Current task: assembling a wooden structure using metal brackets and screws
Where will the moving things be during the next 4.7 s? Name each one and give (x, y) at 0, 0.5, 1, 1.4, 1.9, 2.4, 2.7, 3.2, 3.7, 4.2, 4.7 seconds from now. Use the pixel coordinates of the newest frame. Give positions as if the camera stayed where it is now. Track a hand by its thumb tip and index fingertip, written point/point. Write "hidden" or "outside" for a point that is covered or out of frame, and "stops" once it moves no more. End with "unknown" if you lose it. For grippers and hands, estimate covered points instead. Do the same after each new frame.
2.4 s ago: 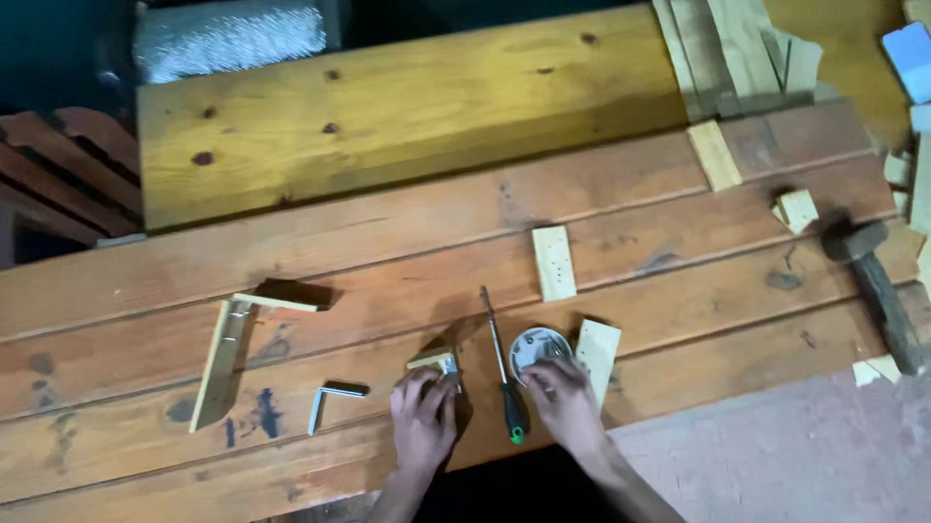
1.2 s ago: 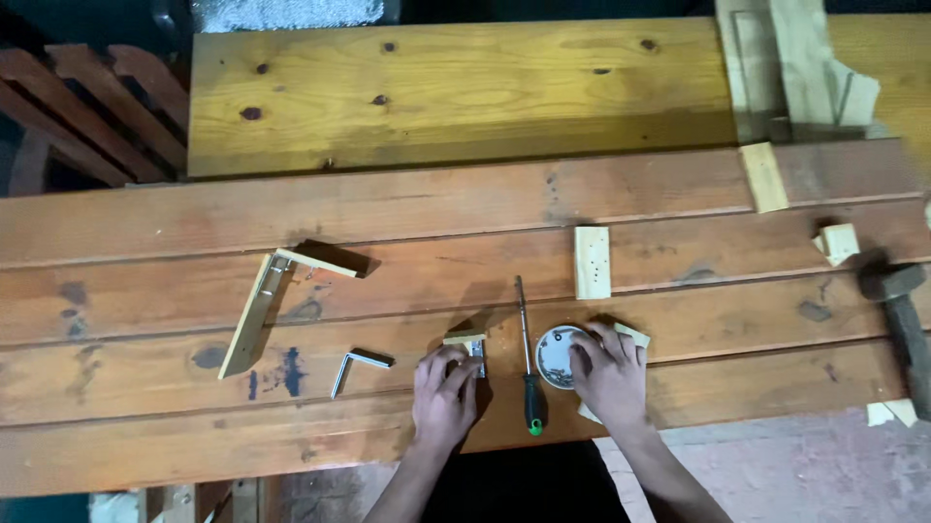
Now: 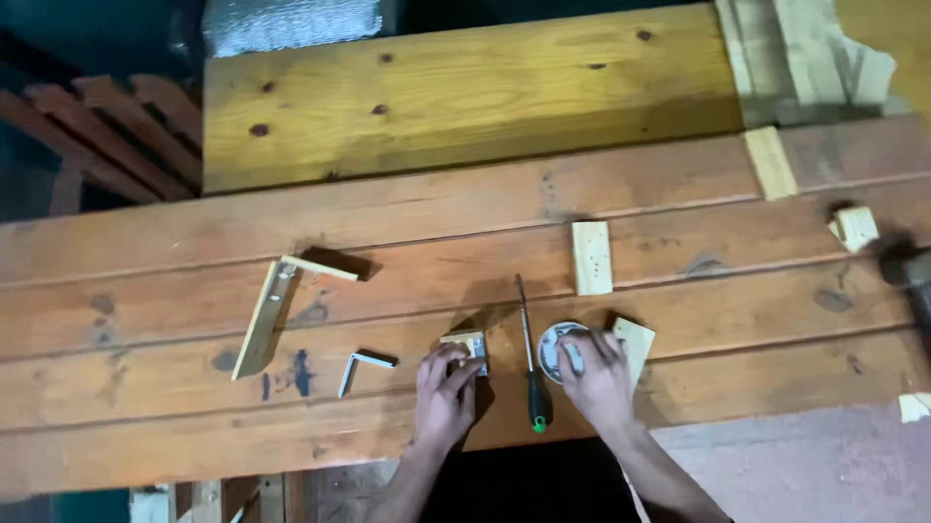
screwdriver with black and green handle: (529, 359) (529, 359) (529, 359) (529, 359) (529, 359) (529, 359) (529, 359) (516, 389) (542, 400) (506, 402) (494, 404)
right hand: (563, 346)/(564, 345) (487, 374)/(486, 375) (484, 382)/(475, 380) (499, 379)/(479, 375) (496, 340)/(497, 320) (482, 335)/(478, 329) (535, 338)/(507, 333) (533, 351)/(524, 346) (519, 383)/(522, 385) (502, 383)/(502, 384) (495, 379)/(493, 385)

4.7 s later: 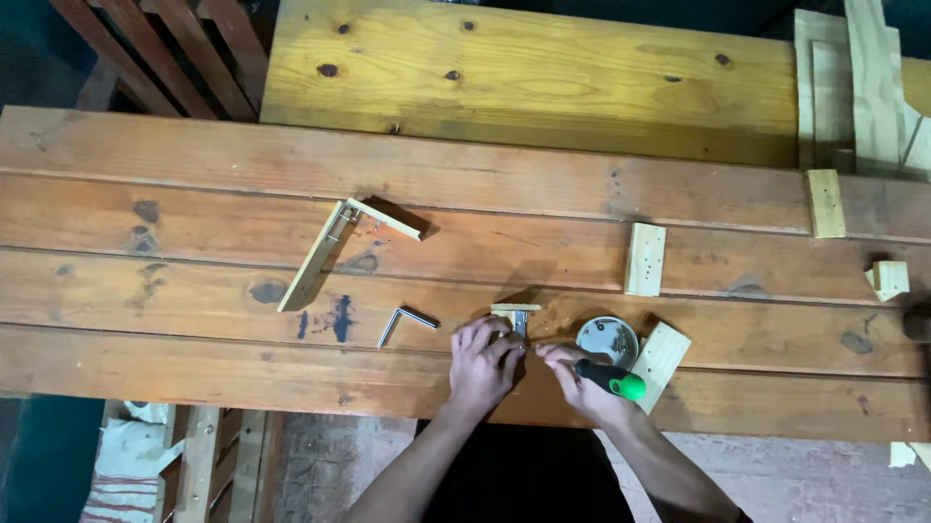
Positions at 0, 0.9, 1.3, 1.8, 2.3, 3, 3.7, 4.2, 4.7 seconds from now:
screwdriver with black and green handle: (585, 368) (588, 366) (586, 353) (594, 370) (585, 363) (590, 348) (593, 361) (576, 308) (548, 321)

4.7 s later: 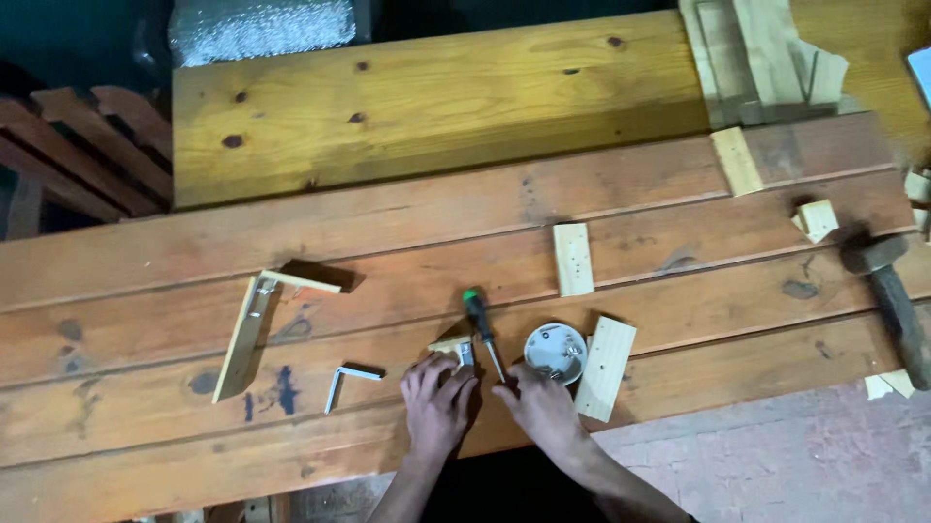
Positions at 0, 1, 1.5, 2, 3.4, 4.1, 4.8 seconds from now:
screwdriver with black and green handle: (490, 346) (487, 351) (487, 351) (487, 351) (487, 351) (497, 347) (531, 350)
small metal screw: hidden hidden (526, 339) (475, 353) stops
right hand: (494, 390)/(512, 381) (535, 346)/(536, 351) (530, 346)/(533, 343) (479, 357)/(476, 357) (469, 356)/(473, 355) (492, 373)/(501, 372) (499, 359)/(492, 352)

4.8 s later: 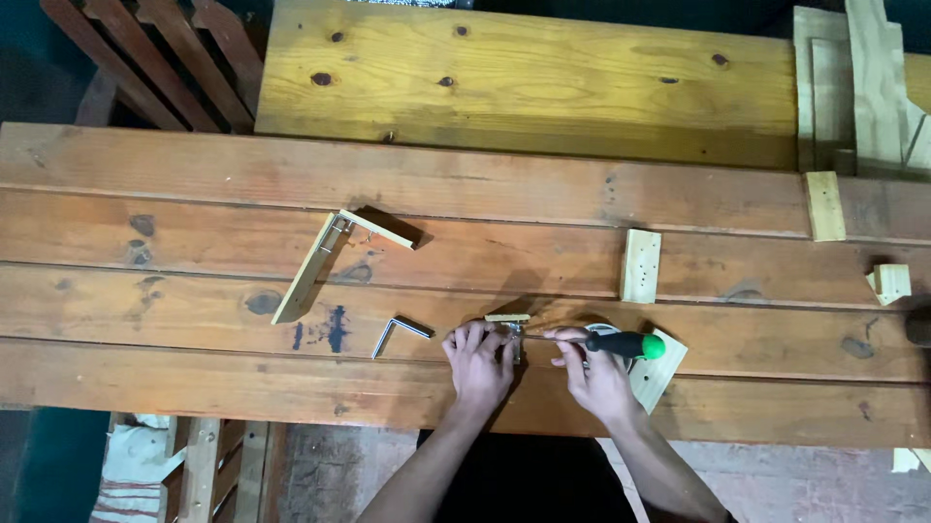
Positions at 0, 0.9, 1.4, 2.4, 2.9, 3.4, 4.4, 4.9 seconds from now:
screwdriver with black and green handle: (592, 341) (571, 341) (560, 339) (560, 330) (560, 333) (555, 337) (568, 342) (562, 330)
right hand: (555, 343)/(550, 336) (541, 342)/(542, 341) (528, 340)/(534, 339) (530, 337)/(536, 330) (528, 337)/(532, 334) (522, 340)/(535, 339) (527, 339)/(527, 335) (522, 335)/(537, 333)

